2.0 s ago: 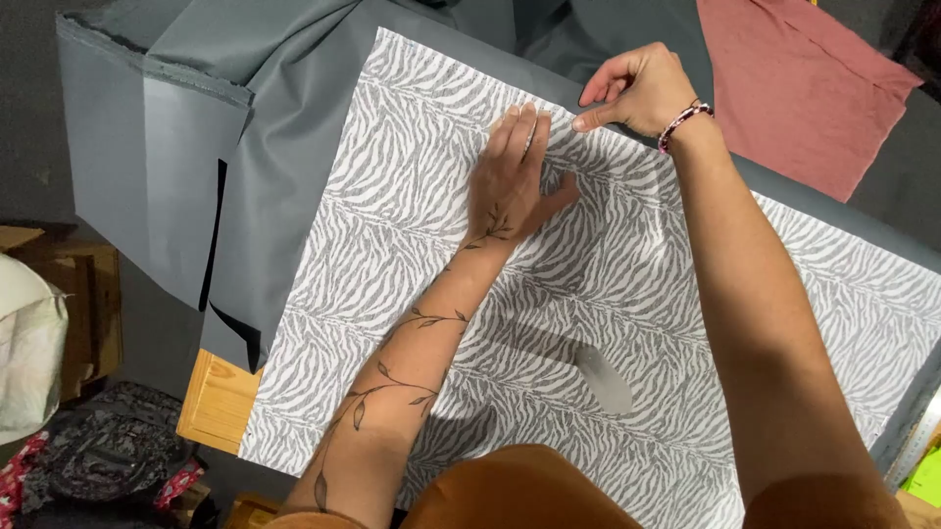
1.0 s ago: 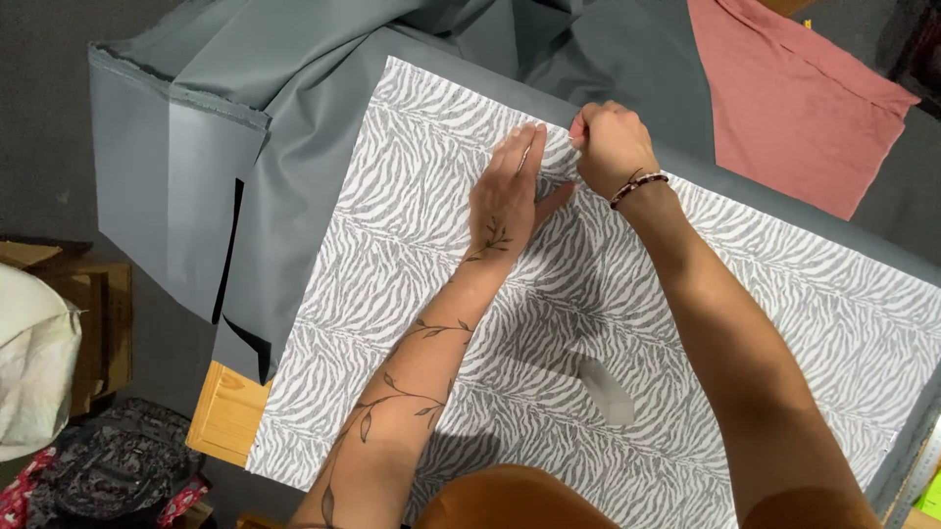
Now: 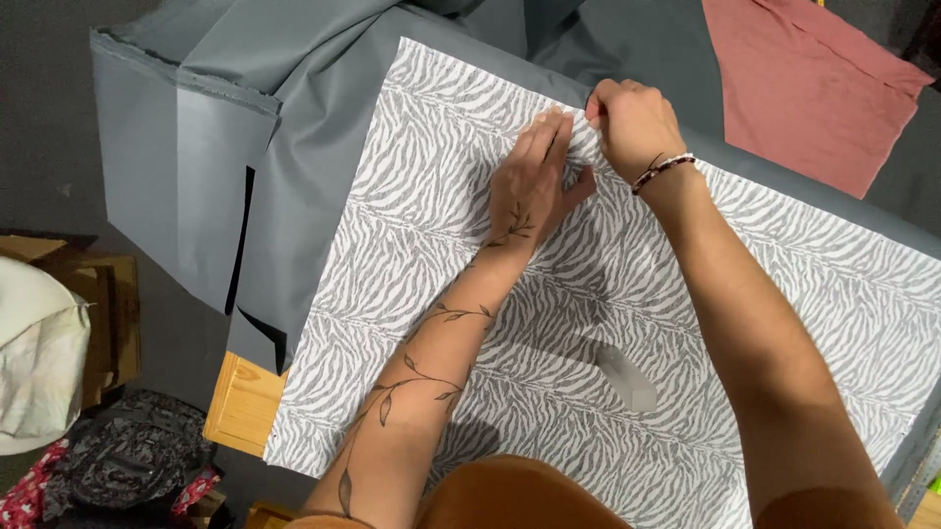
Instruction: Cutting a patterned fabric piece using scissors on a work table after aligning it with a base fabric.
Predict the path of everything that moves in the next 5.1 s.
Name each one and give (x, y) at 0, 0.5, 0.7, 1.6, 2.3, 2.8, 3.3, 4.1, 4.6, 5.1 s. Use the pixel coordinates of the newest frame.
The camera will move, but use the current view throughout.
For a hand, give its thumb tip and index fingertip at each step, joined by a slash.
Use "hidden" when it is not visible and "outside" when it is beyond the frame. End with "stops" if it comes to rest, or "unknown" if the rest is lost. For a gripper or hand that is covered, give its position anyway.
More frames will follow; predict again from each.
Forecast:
zebra-print fabric piece: (600, 350) (600, 351) (600, 350) (604, 354) (608, 363) (609, 364) (619, 368) (619, 334) stops
large grey fabric: (326, 110) (326, 110) (326, 110) (326, 110) (326, 110) (326, 110) (390, 18) (426, 5) stops
left hand: (586, 162)/(570, 116) (586, 165)/(569, 119) (587, 164)/(569, 118) (586, 168)/(570, 123) (579, 177)/(573, 131) (583, 170)/(568, 120) (566, 98)/(567, 75) (580, 85)/(572, 104) (579, 94)/(571, 104) (577, 101)/(579, 93)
right hand: (614, 117)/(597, 120) (622, 121)/(595, 121) (618, 121)/(603, 111) (586, 132)/(612, 112) (578, 135)/(603, 125) (590, 135)/(601, 123) (610, 118)/(615, 105) (614, 109)/(614, 107) (604, 113)/(596, 109) (603, 116)/(601, 118)

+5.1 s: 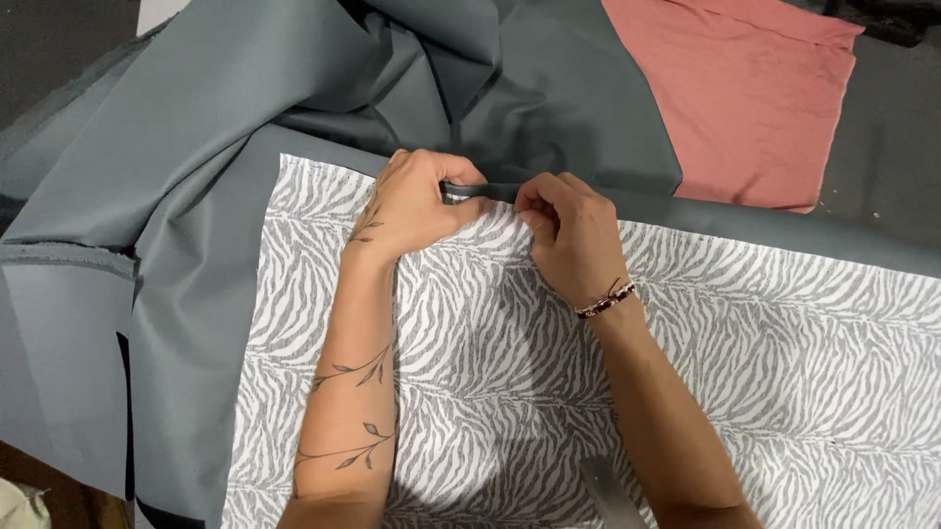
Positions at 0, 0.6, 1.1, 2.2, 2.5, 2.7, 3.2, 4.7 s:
zebra-print fabric piece: (591, 463) (589, 466) (612, 487) (588, 380) (591, 376) (587, 368) (602, 374) (627, 511)
large grey fabric: (276, 129) (276, 135) (268, 131) (151, 294) (166, 284) (172, 274) (199, 204) (184, 224)
translucent plastic pin box: (610, 495) (610, 495) (610, 495) (610, 495) (610, 495) (610, 495) (610, 495) outside
left hand: (484, 206)/(486, 193) (481, 185)/(490, 192) (494, 193)/(485, 195) (127, 508)/(122, 486) (142, 477)/(126, 481) (135, 483)/(127, 488) outside/(148, 491) (403, 332)/(325, 219)
right hand: (524, 207)/(521, 212) (522, 214)/(531, 177) (779, 435)/(848, 407) (902, 491)/outside (924, 497)/outside (922, 502)/outside (922, 506)/outside outside

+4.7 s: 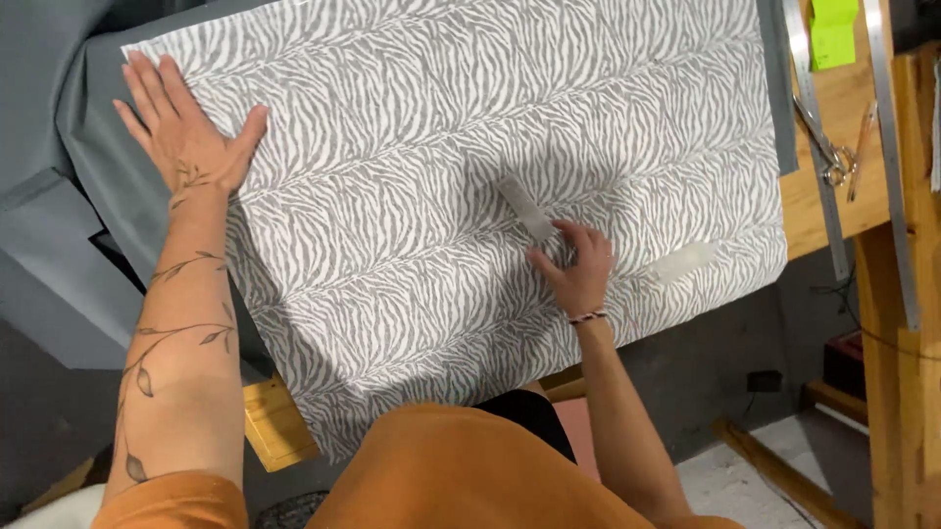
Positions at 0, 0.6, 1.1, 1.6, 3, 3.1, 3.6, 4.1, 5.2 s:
translucent plastic pin box: (526, 209) (526, 214) (526, 217) (530, 236) (502, 228) (506, 225) (499, 214) (478, 207) (478, 207)
left hand: (267, 113)/(161, 53) (319, 126)/(256, 77) (255, 87)/(157, 41) (516, 237)/(543, 219) (503, 235)/(516, 206) (510, 233)/(519, 202) (483, 238)/(495, 191) (292, 183)/(234, 163) (223, 165)/(159, 171)
right hand: (530, 251)/(555, 224) (535, 248)/(554, 238) (534, 247)/(551, 239) (538, 259)/(556, 240) (525, 225)/(520, 212) (527, 227)/(517, 209) (641, 79)/(661, 55) (472, 65)/(469, 58) (154, 139)/(153, 142)

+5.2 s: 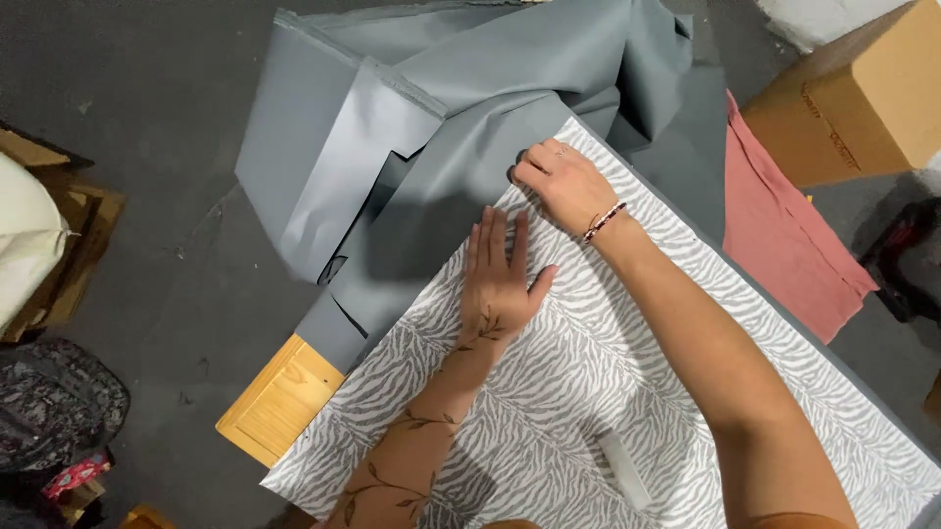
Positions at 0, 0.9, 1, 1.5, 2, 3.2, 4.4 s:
zebra-print fabric piece: (603, 419) (607, 422) (608, 425) (606, 421) (606, 420) (623, 444) (623, 444)
translucent plastic pin box: (625, 469) (625, 469) (625, 469) (625, 469) (625, 469) hidden (643, 521)
left hand: (559, 262)/(524, 215) (553, 254)/(520, 213) (551, 254)/(519, 214) (548, 253)/(516, 215) (547, 251)/(516, 212) (558, 271)/(547, 216) outside/(655, 516)
right hand: (524, 178)/(524, 179) (533, 174)/(521, 179) (531, 176)/(522, 179) (530, 179)/(529, 184) (517, 184)/(530, 185) (568, 234)/(567, 215) outside

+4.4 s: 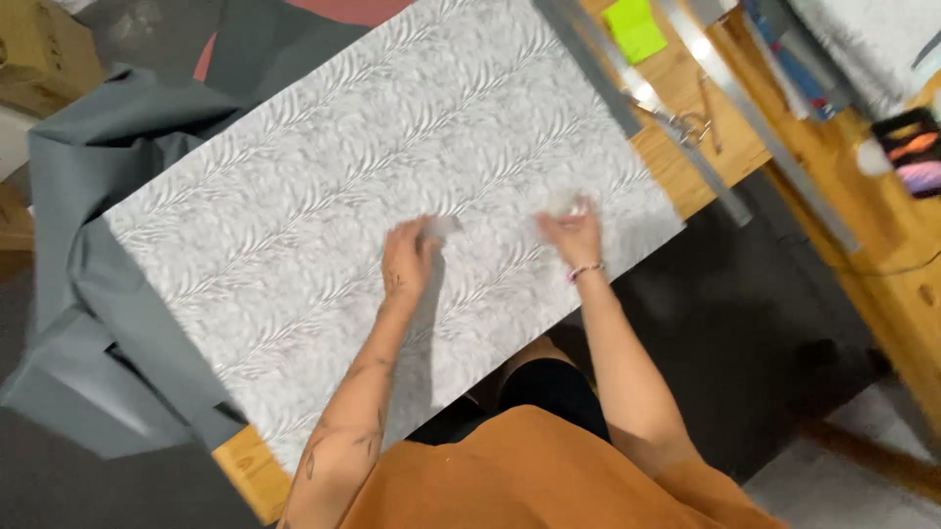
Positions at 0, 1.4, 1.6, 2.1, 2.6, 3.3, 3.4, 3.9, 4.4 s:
large grey fabric: (81, 235) (81, 235) (81, 235) (81, 235) (81, 235) (81, 235) (81, 235) (148, 321) (143, 320)
translucent plastic pin box: (441, 226) (680, 69) (676, 73) (676, 73) (676, 73) hidden hidden hidden hidden
metal scissors: (676, 122) (676, 122) (676, 122) (675, 111) (659, 142) (300, 462) (283, 478) (254, 470) (242, 475)
left hand: (434, 240)/(427, 219) (656, 193)/(647, 164) (608, 226)/(600, 211) (562, 251)/(560, 244) (452, 331)/(449, 321) (216, 475)/(176, 458) (215, 458)/(164, 435) (216, 442)/(201, 433) (214, 440)/(206, 434)
right hand: (537, 214)/(579, 199) (696, 85)/(709, 62) (696, 86)/(711, 64) (689, 140)/(693, 122) (652, 167)/(675, 157) (314, 482)/(340, 479) (294, 493)/(326, 496) (251, 474)/(283, 492) (238, 486)/(269, 496)

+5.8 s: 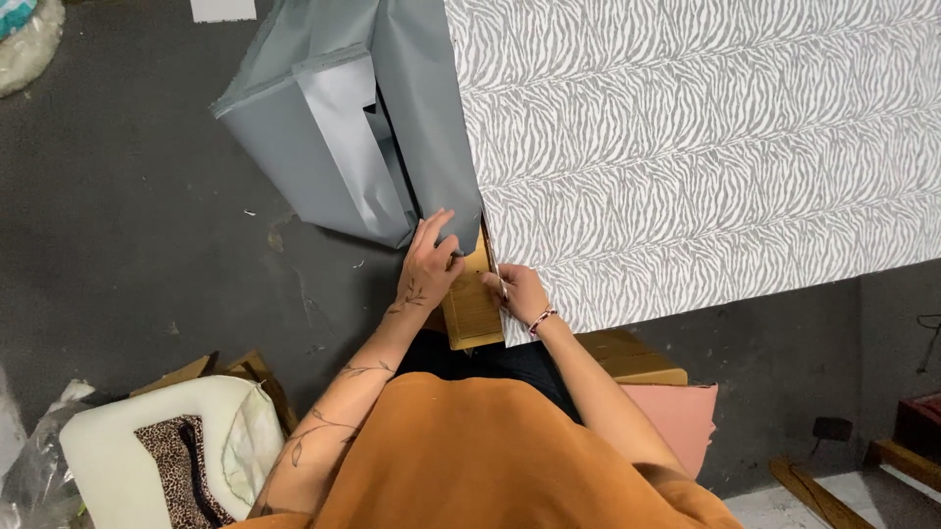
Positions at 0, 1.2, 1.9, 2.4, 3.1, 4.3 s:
large grey fabric: (404, 81) (401, 68) (399, 67) (397, 64) (398, 59) (395, 51)
metal scissors: (494, 264) (488, 224) (486, 206) (485, 197) (476, 160) (467, 111)
right hand: (477, 275)/(495, 299) (468, 233)/(487, 260) (465, 216)/(486, 245) (465, 205)/(486, 236) (455, 169)/(477, 204) (452, 118)/(470, 164)

